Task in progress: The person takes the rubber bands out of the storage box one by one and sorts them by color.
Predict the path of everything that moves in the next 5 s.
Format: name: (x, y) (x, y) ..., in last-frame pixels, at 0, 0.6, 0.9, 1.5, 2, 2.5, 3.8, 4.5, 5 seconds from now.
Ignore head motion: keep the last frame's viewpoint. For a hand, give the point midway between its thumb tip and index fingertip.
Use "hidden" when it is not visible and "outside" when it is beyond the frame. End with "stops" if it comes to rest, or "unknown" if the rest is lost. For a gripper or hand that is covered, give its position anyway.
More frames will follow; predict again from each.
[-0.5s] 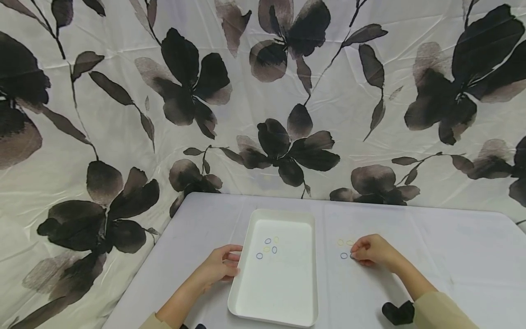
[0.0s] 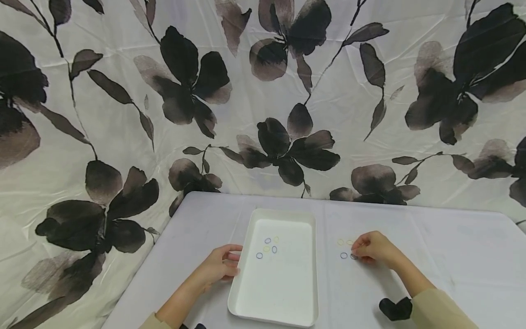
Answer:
blue rubber band: (275, 249) (275, 249) (275, 249) (275, 249) (275, 249) (274, 250) (282, 244) (286, 241) (296, 239)
right hand: (343, 250) (323, 232) (303, 229) (275, 241) (267, 248) (268, 249) (275, 242) (278, 238) (288, 237)

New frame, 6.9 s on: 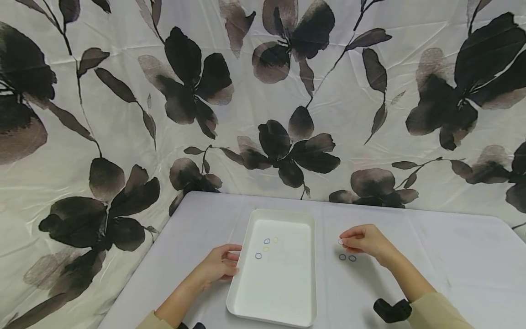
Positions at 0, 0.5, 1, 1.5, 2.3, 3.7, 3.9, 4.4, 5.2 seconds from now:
blue rubber band: (341, 242) (354, 246) (361, 254) (362, 258) (360, 258) (364, 260) stops
right hand: (332, 240) (345, 244) (354, 252) (353, 255) (351, 255) (330, 231) (323, 227) (301, 224) (277, 236)

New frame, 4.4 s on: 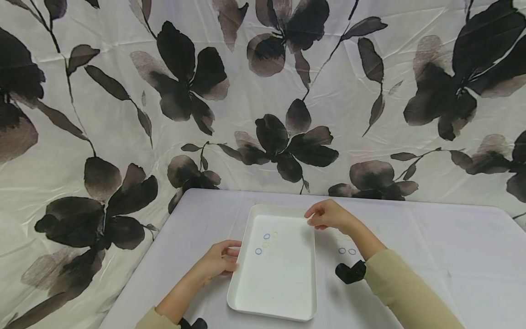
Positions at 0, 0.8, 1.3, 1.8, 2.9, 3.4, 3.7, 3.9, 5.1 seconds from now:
yellow rubber band: (275, 235) (275, 235) (275, 235) (276, 234) (277, 234) (277, 232) (278, 230) (279, 230) (309, 225)
right hand: (300, 219) (276, 231) (269, 232) (268, 233) (271, 233) (271, 229) (271, 228) (272, 229) (300, 222)

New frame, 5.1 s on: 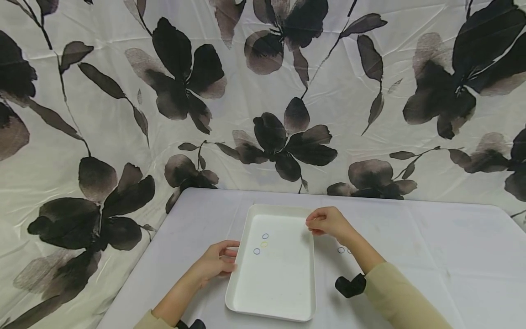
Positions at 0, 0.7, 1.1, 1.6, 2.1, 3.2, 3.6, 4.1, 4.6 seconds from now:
yellow rubber band: (307, 225) (328, 225) (341, 228) (350, 231) (357, 237) stops
right hand: (299, 222) (319, 222) (330, 226) (341, 230) (348, 234) (344, 225) (320, 214) (295, 218) (276, 229)

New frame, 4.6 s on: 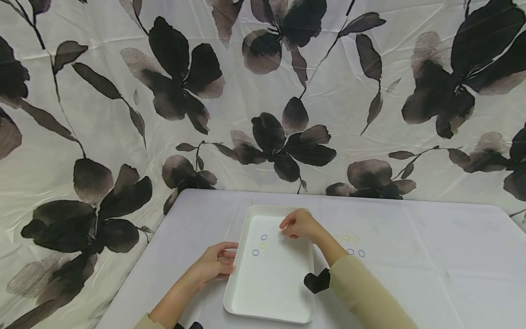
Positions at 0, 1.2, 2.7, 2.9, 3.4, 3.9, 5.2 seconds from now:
yellow rubber band: (263, 246) (264, 246) (271, 241) (274, 239) (280, 236) (293, 232) (344, 232)
right hand: (275, 230) (257, 242) (264, 237) (266, 236) (272, 233) (285, 228) (335, 228)

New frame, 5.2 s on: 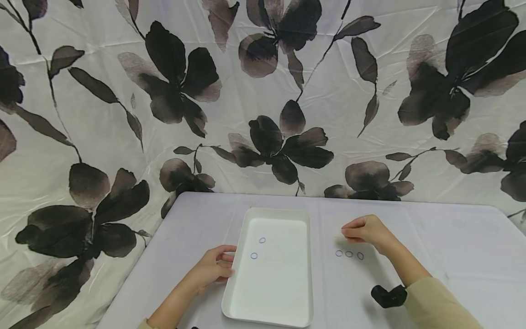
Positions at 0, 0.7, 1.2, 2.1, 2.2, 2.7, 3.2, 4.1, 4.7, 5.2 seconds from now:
yellow rubber band: (343, 234) (362, 239) (365, 244) stops
right hand: (333, 231) (353, 237) (356, 242) (359, 238) (358, 235) (333, 217) (301, 216) (262, 234) (254, 236) (254, 238)

